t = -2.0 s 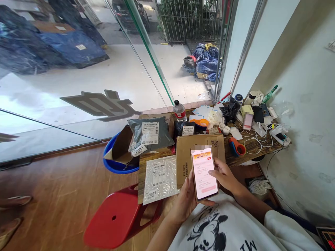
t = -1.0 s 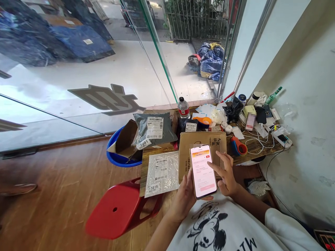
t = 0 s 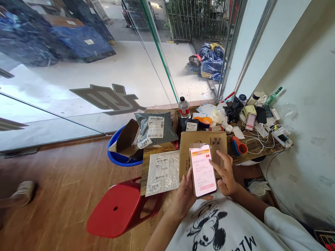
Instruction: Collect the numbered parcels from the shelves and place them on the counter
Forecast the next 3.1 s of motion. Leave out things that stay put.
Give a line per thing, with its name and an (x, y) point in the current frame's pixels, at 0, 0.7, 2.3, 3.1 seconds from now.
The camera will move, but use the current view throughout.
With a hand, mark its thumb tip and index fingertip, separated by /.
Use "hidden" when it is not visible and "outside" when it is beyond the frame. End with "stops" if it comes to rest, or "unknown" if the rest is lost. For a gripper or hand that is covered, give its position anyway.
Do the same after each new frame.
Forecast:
right hand: (217, 183)/(208, 162) (217, 200)/(204, 183) (221, 183)/(208, 165) (219, 183)/(206, 167)

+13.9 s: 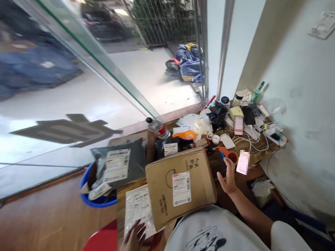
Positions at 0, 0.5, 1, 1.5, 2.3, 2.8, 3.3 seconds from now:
grey plastic mailer parcel numbered 5001: (118, 164) (118, 164) (118, 164) (118, 164) (118, 164) (119, 169) (110, 171)
left hand: (137, 224)/(138, 224) (126, 233)/(130, 227) (123, 223)/(129, 216) (115, 198)/(116, 195) (133, 209)/(132, 204) (103, 192)/(106, 190) (96, 193)/(108, 191)
right hand: (220, 172)/(225, 159) (197, 187)/(199, 174) (196, 190)/(198, 176) (197, 189)/(199, 176) (197, 189)/(199, 177) (148, 199)/(143, 189) (124, 185)/(123, 169)

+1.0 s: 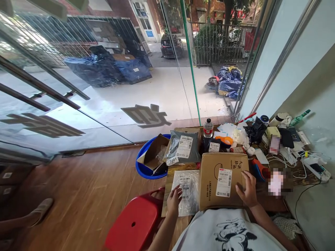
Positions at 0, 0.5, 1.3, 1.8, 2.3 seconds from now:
left hand: (178, 189)/(179, 186) (174, 168)/(173, 167) (184, 182)/(181, 178) (173, 160)/(171, 160) (178, 157)/(181, 159)
right hand: (237, 184)/(241, 172) (237, 184)/(241, 173) (237, 183)/(241, 174) (206, 175)/(206, 166) (185, 160)/(188, 148)

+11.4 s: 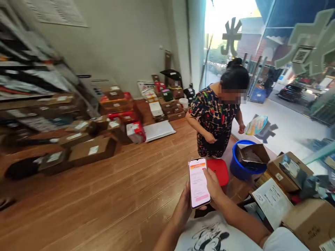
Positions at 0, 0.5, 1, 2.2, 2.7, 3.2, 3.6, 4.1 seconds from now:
smartphone with pink screen: (199, 182) (166, 169) (146, 145) (27, 156) (15, 161) (23, 161) (27, 162) (27, 162)
left hand: (188, 184)/(195, 174) (154, 171)/(166, 164) (137, 146)/(146, 146) (10, 169)/(39, 153) (2, 167)/(31, 159) (4, 179)/(39, 160) outside/(31, 160) outside/(36, 160)
right hand: (203, 168)/(199, 173) (160, 153)/(165, 153) (139, 129)/(145, 134) (21, 152)/(30, 153) (10, 168)/(13, 158) (9, 144)/(24, 154) (18, 162)/(29, 151) (21, 162)/(19, 148)

